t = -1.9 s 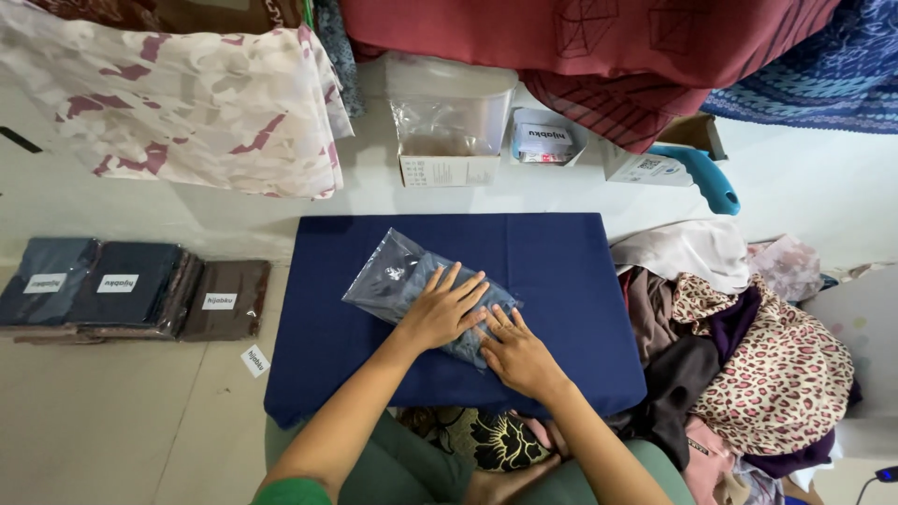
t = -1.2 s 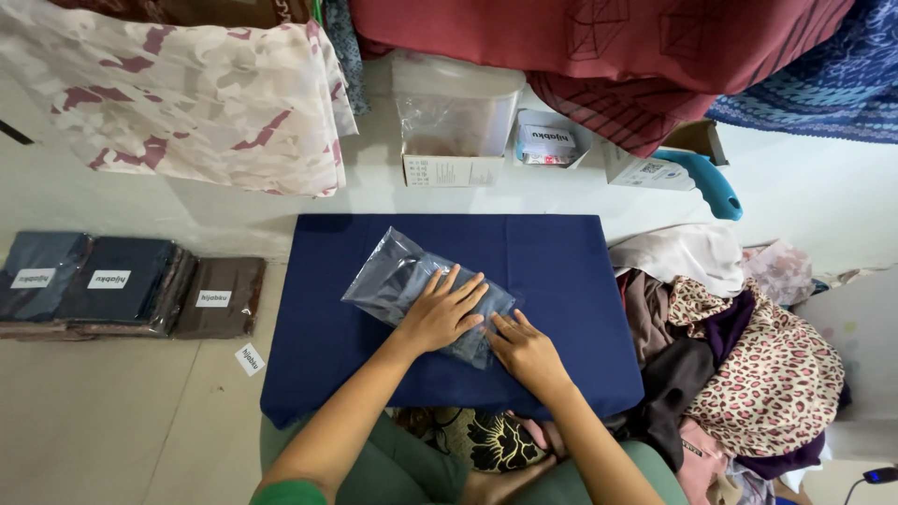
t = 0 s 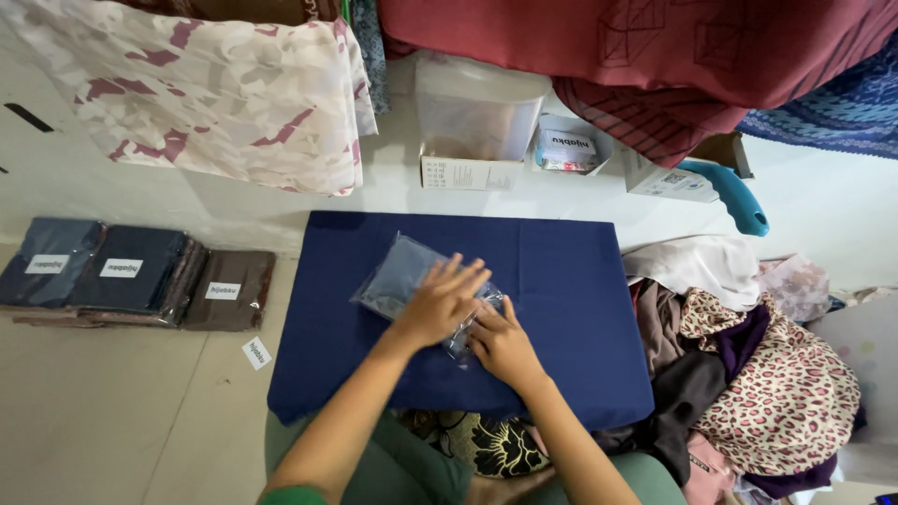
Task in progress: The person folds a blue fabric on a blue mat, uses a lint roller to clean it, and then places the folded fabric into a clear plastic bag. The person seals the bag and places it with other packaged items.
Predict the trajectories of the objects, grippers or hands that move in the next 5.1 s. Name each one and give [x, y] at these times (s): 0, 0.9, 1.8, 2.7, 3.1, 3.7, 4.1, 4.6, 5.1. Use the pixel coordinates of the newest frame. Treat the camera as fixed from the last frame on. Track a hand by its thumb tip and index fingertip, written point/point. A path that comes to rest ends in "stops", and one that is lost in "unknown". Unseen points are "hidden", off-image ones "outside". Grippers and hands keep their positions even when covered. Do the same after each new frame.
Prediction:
folded blue fabric: [418, 285] [437, 299] [411, 292] [440, 302] [449, 304] [448, 305] [441, 309] [447, 293] [442, 285]
clear plastic bag: [428, 296] [452, 304] [438, 299] [461, 307] [463, 305] [460, 308] [458, 312] [472, 288] [446, 269]
left hand: [479, 301]/[493, 270] [419, 297]/[412, 265] [480, 315]/[483, 284] [418, 298]/[416, 266] [444, 293]/[442, 260] [444, 304]/[440, 268] [450, 296]/[450, 263] [495, 250]/[491, 250] [410, 221]/[406, 216]
right hand: [466, 338]/[464, 327] [493, 365]/[497, 364] [473, 344]/[469, 346] [515, 355]/[508, 343] [464, 301]/[491, 269] [456, 314]/[496, 282] [544, 316]/[563, 298] [530, 350]/[554, 318] [508, 243]/[504, 244]

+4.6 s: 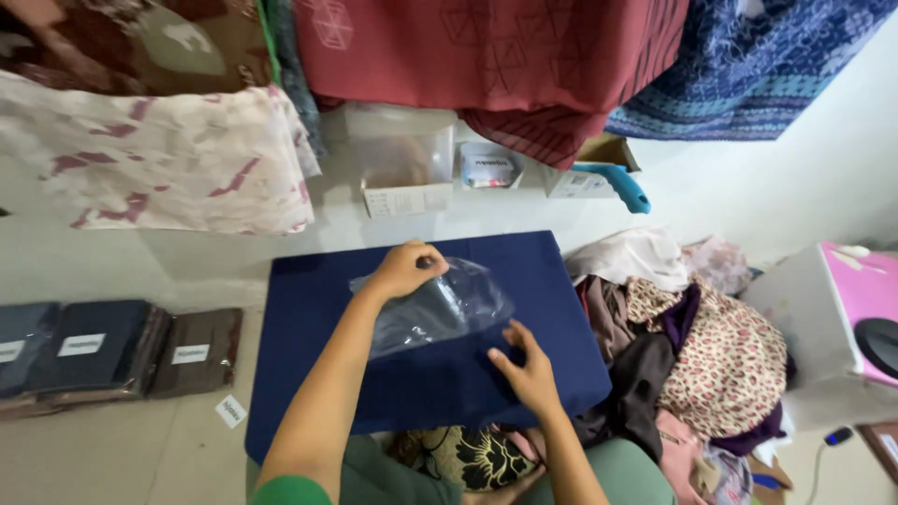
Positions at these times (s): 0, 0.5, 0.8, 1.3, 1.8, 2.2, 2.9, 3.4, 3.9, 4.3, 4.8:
folded blue fabric: [410, 314] [398, 302] [373, 291] [425, 334] [441, 334] [443, 335] [435, 337] stops
clear plastic bag: [432, 306] [399, 289] [375, 280] [443, 343] [458, 337] stops
white hijabku label card: [490, 161] [490, 161] [490, 161] [490, 161] [490, 161] [490, 161] hidden hidden [563, 269] [554, 299] [529, 316]
left hand: [446, 268]/[444, 268] [363, 248]/[359, 245] [348, 258]/[338, 258] [480, 405]/[479, 387] [436, 329]/[429, 299] [439, 334]/[424, 301] [368, 324]/[370, 307] [357, 326]/[363, 311] [359, 326]/[368, 315] [357, 322]/[369, 316] [367, 324]/[375, 316]
right hand: [492, 353]/[510, 321] [449, 253]/[446, 254] [427, 238]/[423, 241] [498, 321]/[492, 314] [441, 339]/[465, 304] [439, 341]/[469, 305] [493, 175]/[488, 167] [497, 177]/[496, 183] [563, 282]/[562, 273] [555, 307]/[555, 297] [540, 324]/[538, 315]

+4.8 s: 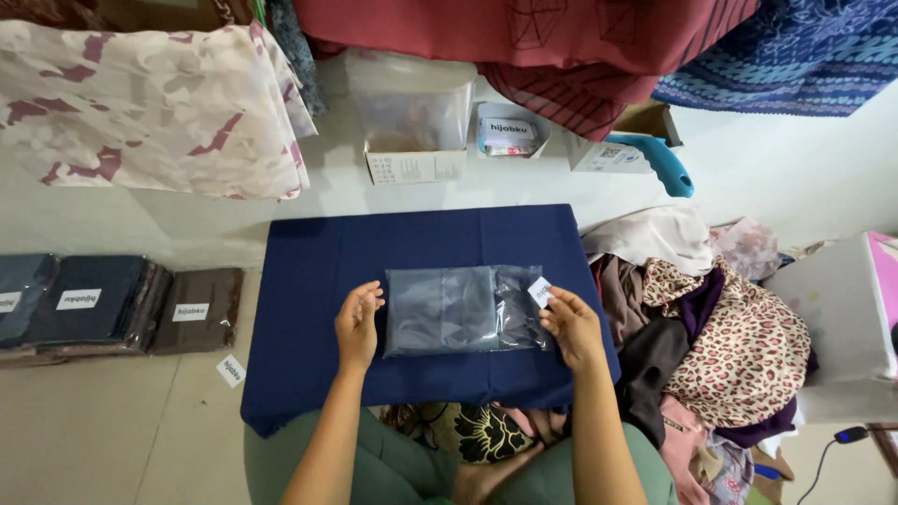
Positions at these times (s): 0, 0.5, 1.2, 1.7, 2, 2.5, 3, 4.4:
white hijabku label card: [540, 292] [515, 295] [495, 292] [494, 296] [479, 305] [460, 310] [452, 311] [448, 313]
left hand: [369, 293]/[377, 285] [368, 294]/[378, 286] [499, 310]/[495, 284] [478, 311]/[478, 274] [491, 319]/[487, 279] [465, 331]/[453, 282] stops
right hand: [551, 301]/[550, 292] [531, 300]/[526, 291] [497, 305]/[502, 295] [497, 286]/[501, 293] [487, 297]/[486, 297] [479, 301]/[476, 294] [461, 302]/[463, 295] [502, 281]/[492, 296]

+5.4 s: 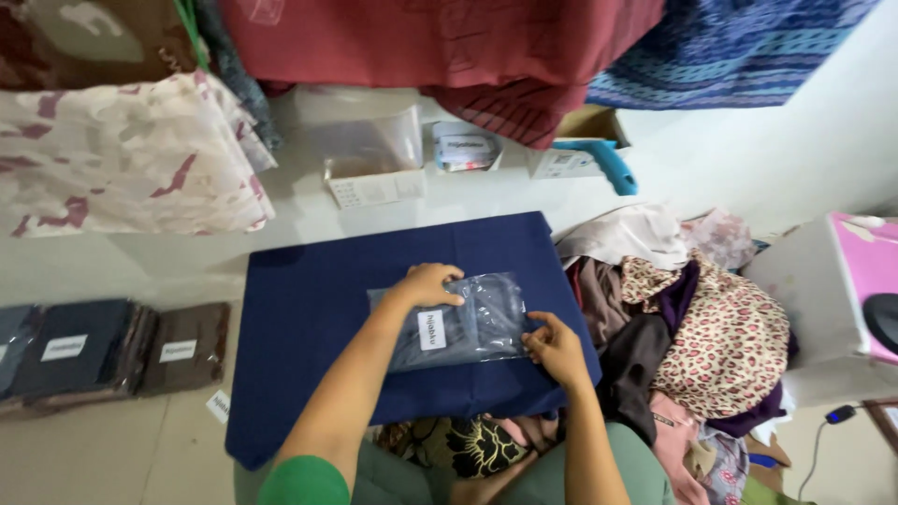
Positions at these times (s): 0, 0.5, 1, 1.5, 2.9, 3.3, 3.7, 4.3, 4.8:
folded blue fabric: [425, 327] [451, 258] [439, 321] stops
clear plastic bag: [449, 323] [461, 251] [443, 341] [439, 330] [438, 319] stops
white hijabku label card: [432, 330] [442, 274] hidden hidden hidden hidden hidden hidden hidden
left hand: [462, 300]/[464, 276] [439, 259]/[436, 235] [411, 391]/[412, 389] [409, 374]/[408, 377] [399, 359]/[396, 365] [435, 329]/[424, 307] [456, 303]/[436, 272] [437, 305]/[435, 271] [437, 307]/[437, 273]
right hand: [524, 338]/[528, 318] [494, 273]/[502, 259] [492, 371]/[489, 369] [497, 363]/[495, 366] [482, 330]/[489, 345] [483, 332]/[491, 345] [484, 326]/[492, 328] [437, 298]/[448, 277] [437, 300]/[448, 277]

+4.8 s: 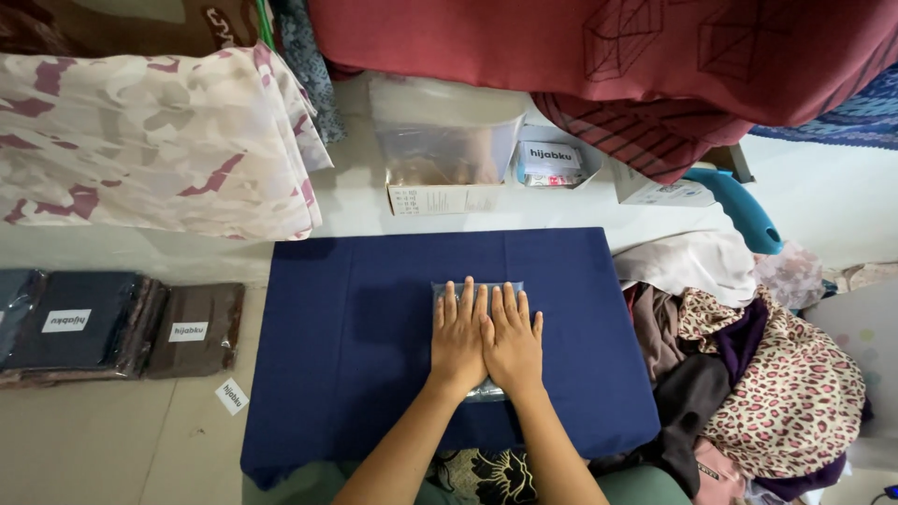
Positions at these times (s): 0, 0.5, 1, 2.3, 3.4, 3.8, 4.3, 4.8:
folded blue fabric: [478, 339] [478, 339] [479, 340] [481, 339] [478, 338] [477, 338] [482, 333] [501, 340]
clear plastic bag: [478, 341] [478, 341] [479, 341] [481, 339] [478, 338] [477, 339] [482, 333] [501, 336]
left hand: [482, 327]/[485, 288] [484, 327]/[485, 288] [485, 328]/[485, 288] [482, 327]/[476, 294] [479, 321]/[473, 291] [471, 409]/[466, 380] [467, 365]/[456, 365] [453, 314]/[442, 289]
right hand: [483, 319]/[495, 292] [483, 319]/[493, 290] [483, 319]/[492, 291] [485, 321]/[489, 291] [482, 322]/[485, 291] [482, 321]/[488, 288] [506, 398]/[514, 357] [540, 295]/[543, 292]

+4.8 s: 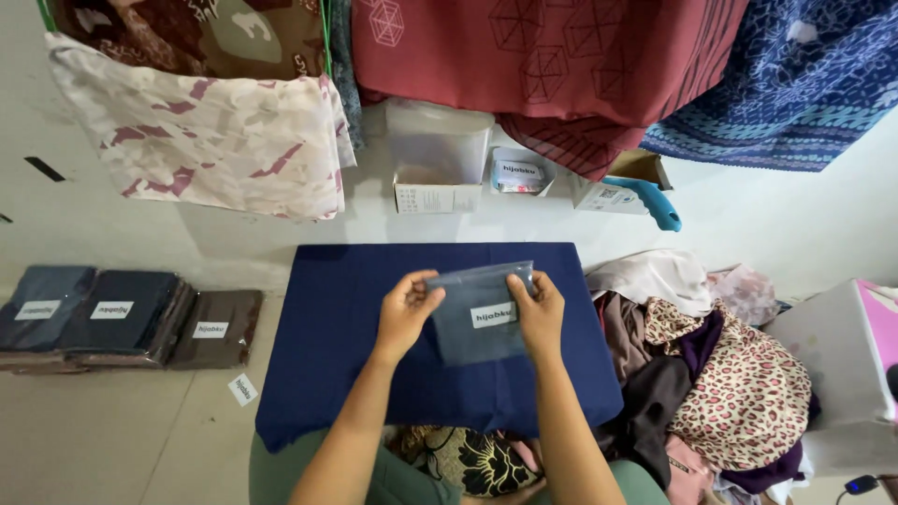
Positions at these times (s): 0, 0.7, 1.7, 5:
folded blue fabric: [481, 316] [460, 328] [460, 329] [224, 318]
clear plastic bag: [481, 313] [460, 329] [460, 329] [224, 318]
white hijabku label card: [492, 316] hidden hidden [217, 321]
left hand: [442, 293]/[434, 274] [460, 314]/[453, 285] [460, 315]/[455, 288] [196, 336]/[190, 355]
right hand: [512, 278]/[515, 276] [465, 313]/[473, 284] [462, 314]/[470, 287] [527, 315]/[528, 306]

